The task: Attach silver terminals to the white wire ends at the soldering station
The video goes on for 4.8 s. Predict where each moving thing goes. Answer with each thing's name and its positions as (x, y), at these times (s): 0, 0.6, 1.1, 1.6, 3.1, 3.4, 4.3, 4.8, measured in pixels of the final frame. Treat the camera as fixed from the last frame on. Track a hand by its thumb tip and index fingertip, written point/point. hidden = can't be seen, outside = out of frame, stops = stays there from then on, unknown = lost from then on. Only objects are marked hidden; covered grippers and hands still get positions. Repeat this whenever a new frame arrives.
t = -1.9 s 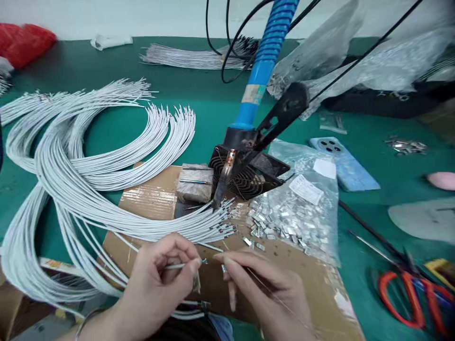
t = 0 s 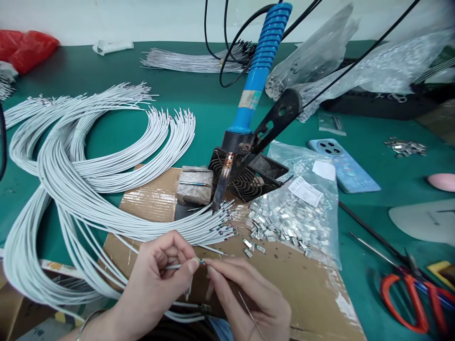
white wire: (174, 267) (174, 267) (174, 268) (174, 268) (182, 258) (184, 254) (185, 238) (187, 227)
small silver terminal: (203, 263) (203, 262) (202, 262) (202, 263) (212, 254) (211, 250) (209, 233) (212, 221)
thin solder wire: (248, 311) (254, 310) (248, 312) (245, 304) (260, 293) (256, 290) (258, 274) (259, 267)
left hand: (203, 260)/(190, 268) (202, 257)/(191, 266) (201, 255)/(191, 268) (204, 255)/(190, 269) (203, 248)/(200, 263) (203, 244)/(202, 259) (203, 231)/(200, 240) (205, 219)/(205, 227)
right hand: (210, 269)/(203, 260) (211, 267)/(206, 260) (207, 270)/(203, 270) (205, 266)/(204, 269) (219, 249)/(215, 244) (217, 247)/(212, 241) unknown

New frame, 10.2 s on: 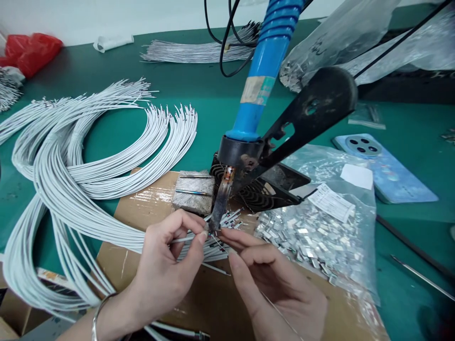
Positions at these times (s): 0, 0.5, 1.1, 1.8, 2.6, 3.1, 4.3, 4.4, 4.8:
thin solder wire: (268, 300) (268, 300) (268, 303) (270, 303) (271, 305) stops

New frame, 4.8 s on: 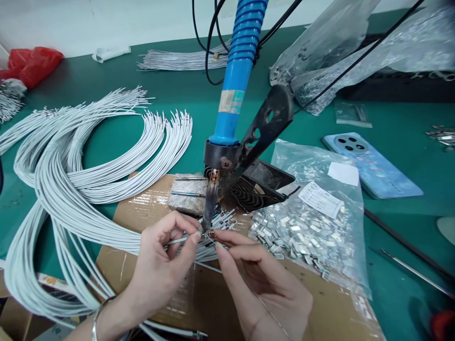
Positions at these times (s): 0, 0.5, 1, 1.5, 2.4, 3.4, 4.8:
white wire: (176, 242) (176, 242) (175, 241) (177, 241) (177, 242) (162, 299) hidden
small silver terminal: (206, 235) (206, 234) (204, 235) (206, 233) (205, 235) (198, 280) hidden
thin solder wire: (259, 300) (260, 303) (259, 304) (259, 303) (256, 302) (245, 332) outside
left hand: (200, 231)/(197, 241) (198, 232)/(196, 244) (198, 233)/(195, 241) (196, 231)/(196, 242) (198, 231)/(197, 245) (185, 282)/(178, 296) (146, 296)/(155, 262)
right hand: (217, 248)/(220, 265) (218, 247)/(218, 262) (217, 247)/(219, 267) (216, 247)/(216, 261) (218, 249)/(218, 265) (206, 271)/(205, 297) (374, 313)/(308, 296)

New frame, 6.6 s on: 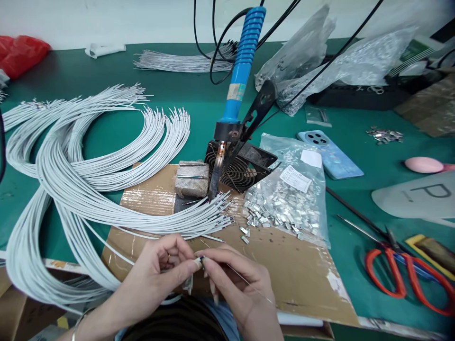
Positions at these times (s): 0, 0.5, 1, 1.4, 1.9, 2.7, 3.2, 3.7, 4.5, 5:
thin solder wire: (247, 281) (247, 282) (260, 281) (248, 287) (224, 261) (244, 286) (287, 286) (245, 289) (240, 288) (257, 299)
white wire: (174, 267) (175, 270) (178, 269) (177, 271) (176, 277) (174, 273) (173, 273) (169, 275) (174, 276) (182, 275)
small silver terminal: (204, 270) (208, 270) (224, 268) hidden hidden hidden hidden (204, 274) (203, 278) (208, 272)
left hand: (204, 258)/(190, 268) (201, 262)/(194, 273) (201, 264)/(198, 277) (197, 257)/(194, 280) (199, 265)/(195, 290) (199, 260)/(190, 281) (197, 262)/(187, 281) (200, 264)/(190, 279) (204, 272)/(192, 291) (196, 268)/(201, 285)
right hand: (202, 257)/(196, 258) (204, 256)/(202, 268) (223, 252)/(217, 254) (208, 262)/(198, 256) (224, 270)/(209, 268) (205, 265)/(195, 263) (237, 254)/(229, 254) (204, 265)/(194, 262) (202, 275)/(194, 280) (211, 270)/(201, 278)

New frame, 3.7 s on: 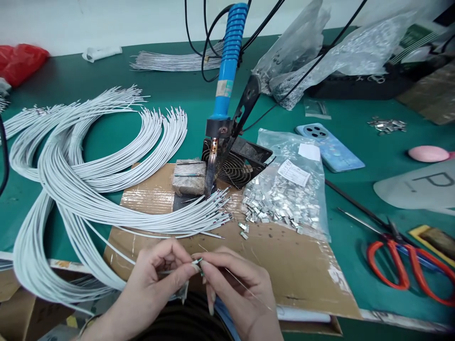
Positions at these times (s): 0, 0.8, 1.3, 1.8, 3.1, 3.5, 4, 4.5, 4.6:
thin solder wire: (240, 282) (237, 282) (254, 292) (237, 292) (251, 276) (255, 272) (255, 271) (253, 266) (252, 266)
white wire: (168, 272) (173, 273) (180, 271) (176, 267) (175, 254) (176, 254) (178, 256) (179, 251) (179, 251)
small silver terminal: (200, 269) (201, 273) (206, 268) (202, 253) (207, 254) (213, 250) (207, 245) stops
left hand: (197, 260)/(189, 275) (201, 268)/(190, 286) (194, 264)/(199, 281) (202, 247)/(196, 263) (199, 240)/(194, 251) (197, 239)/(193, 252) (202, 243)/(196, 256) stops
right hand: (200, 261)/(192, 258) (200, 270)/(192, 276) (209, 265)/(199, 273) (203, 259)/(197, 259) (207, 249)/(202, 245) (213, 244)/(211, 243) (212, 241)/(209, 245) stops

